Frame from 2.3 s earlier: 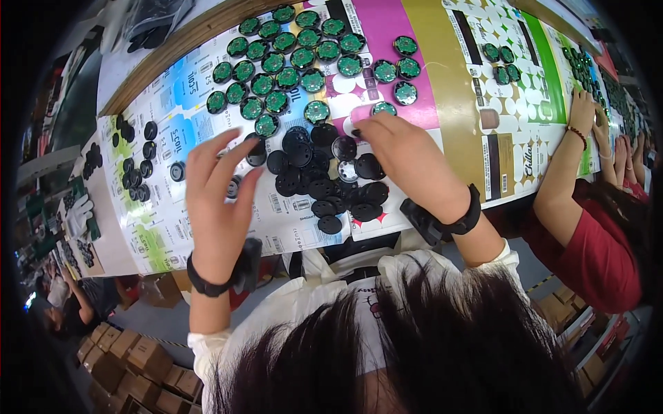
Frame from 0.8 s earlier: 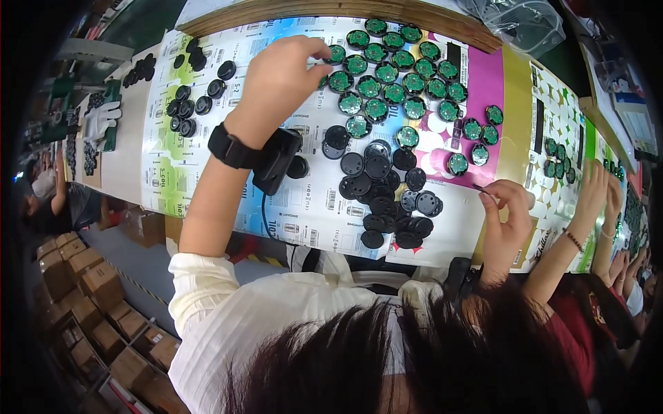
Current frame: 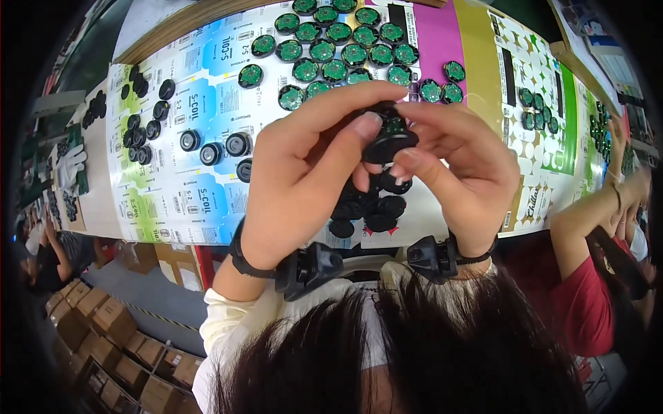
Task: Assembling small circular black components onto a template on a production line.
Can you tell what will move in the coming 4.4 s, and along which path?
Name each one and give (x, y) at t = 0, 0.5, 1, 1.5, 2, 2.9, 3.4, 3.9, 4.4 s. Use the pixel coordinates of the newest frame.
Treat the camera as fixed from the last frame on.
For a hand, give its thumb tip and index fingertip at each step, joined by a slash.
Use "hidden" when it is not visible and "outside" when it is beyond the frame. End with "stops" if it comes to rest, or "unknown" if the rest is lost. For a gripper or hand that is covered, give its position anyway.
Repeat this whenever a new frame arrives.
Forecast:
round black housing with green circuit board: (384, 124) (386, 112) (389, 131) (398, 140) (392, 147) (421, 144) (434, 151) (424, 142) (410, 128)
round black plastic cap: (391, 147) (426, 101) (448, 116) (462, 132) (411, 113) (496, 121) (501, 122) (475, 123) (437, 125)
left hand: (372, 132)/(384, 91) (371, 107)/(379, 77) (376, 119)/(394, 82) (389, 131)/(403, 87) (392, 148)/(396, 116) (414, 158)/(418, 97) (412, 184)/(423, 101) (409, 193)/(415, 117) (392, 126)/(406, 103)
right hand: (409, 154)/(407, 112) (402, 142)/(417, 90) (399, 180)/(412, 106) (407, 187)/(422, 113) (390, 181)/(398, 103) (418, 179)/(438, 117) (412, 201)/(457, 121) (409, 186)/(437, 117) (401, 147)/(399, 97)

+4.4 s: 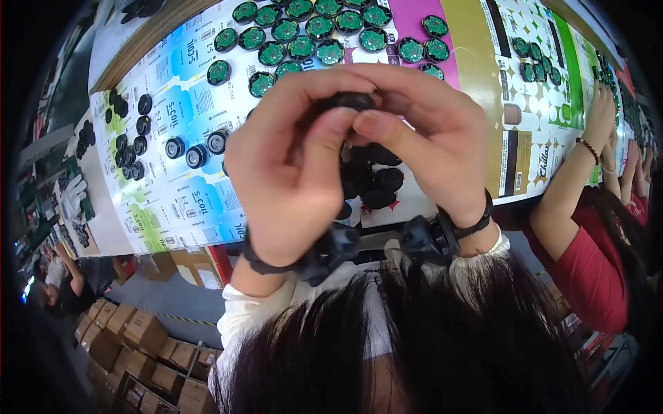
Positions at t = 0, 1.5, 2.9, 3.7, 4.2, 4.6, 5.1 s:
round black housing with green circuit board: (347, 107) (189, 89) stops
round black housing with green circuit board: (411, 50) (471, 47) (514, 75) (512, 78) (478, 86) (346, 45) (310, 32)
round black plastic cap: (349, 100) (189, 89) stops
round black plastic cap: hidden (537, 79) (543, 94) (527, 85) (478, 77) (345, 42) (310, 30)
left hand: (337, 107)/(352, 76) (459, 54)/(472, 29) (499, 75)/(473, 48) (487, 80)/(462, 54) (448, 79)/(443, 58) (330, 32)/(348, 26) (245, 42)/(246, 17)
right hand: (359, 128)/(347, 71) (518, 89)/(513, 73) (482, 149)/(523, 66) (471, 143)/(511, 62) (447, 120)/(477, 51) (428, 123)/(428, 66) (415, 148)/(413, 113)

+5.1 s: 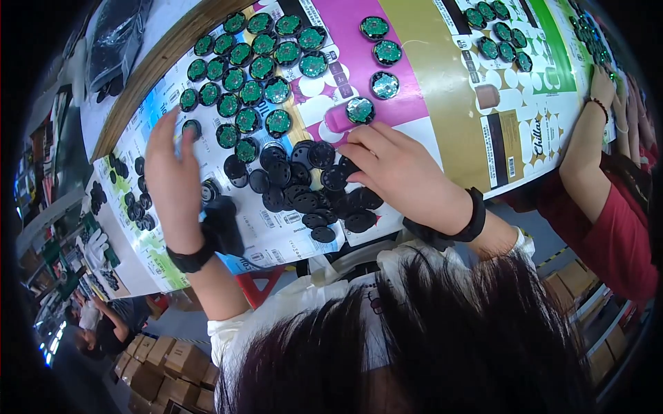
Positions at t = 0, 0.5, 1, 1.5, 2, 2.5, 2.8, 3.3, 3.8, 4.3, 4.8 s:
round black housing with green circuit board: (200, 144) (168, 150) stops
round black housing with green circuit board: (359, 110) (360, 107) (375, 126) (373, 149) (372, 154) (361, 159) (359, 166) (353, 166) (346, 188) stops
round black plastic cap: (200, 141) (168, 150) stops
round black plastic cap: (350, 164) (422, 151) (403, 132) (401, 151) (386, 160) (361, 151) (360, 170) (361, 177) (353, 204) (355, 204) (359, 203)
left hand: (185, 131)/(178, 107) (360, 112)/(364, 93) (376, 143)/(380, 98) (354, 167)/(369, 101) (349, 170)/(373, 108) (355, 166)/(358, 122) (352, 178)/(351, 133) (311, 182)/(334, 113) (268, 201)/(350, 133) (289, 212)/(346, 123) (295, 216)/(352, 127)
right hand: (361, 181)/(345, 151) (435, 147)/(429, 135) (416, 144)/(414, 98) (395, 173)/(400, 106) (389, 189)/(383, 120) (377, 195)/(377, 88) (357, 195)/(341, 111) (366, 195)/(366, 135) (354, 231)/(365, 159) (355, 237)/(359, 161) (351, 230)/(366, 164)

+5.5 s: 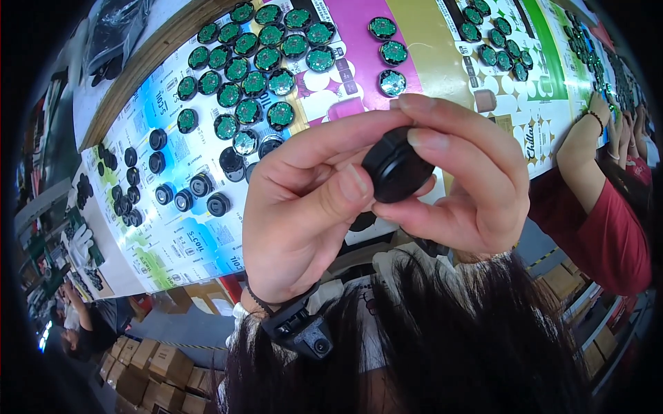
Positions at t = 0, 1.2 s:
round black housing with green circuit board: (393, 162) (331, 130)
round black plastic cap: (404, 173) (331, 124)
left hand: (357, 184)/(390, 110) (318, 122)/(326, 96)
right hand: (377, 210)/(420, 130) (361, 147)/(347, 92)

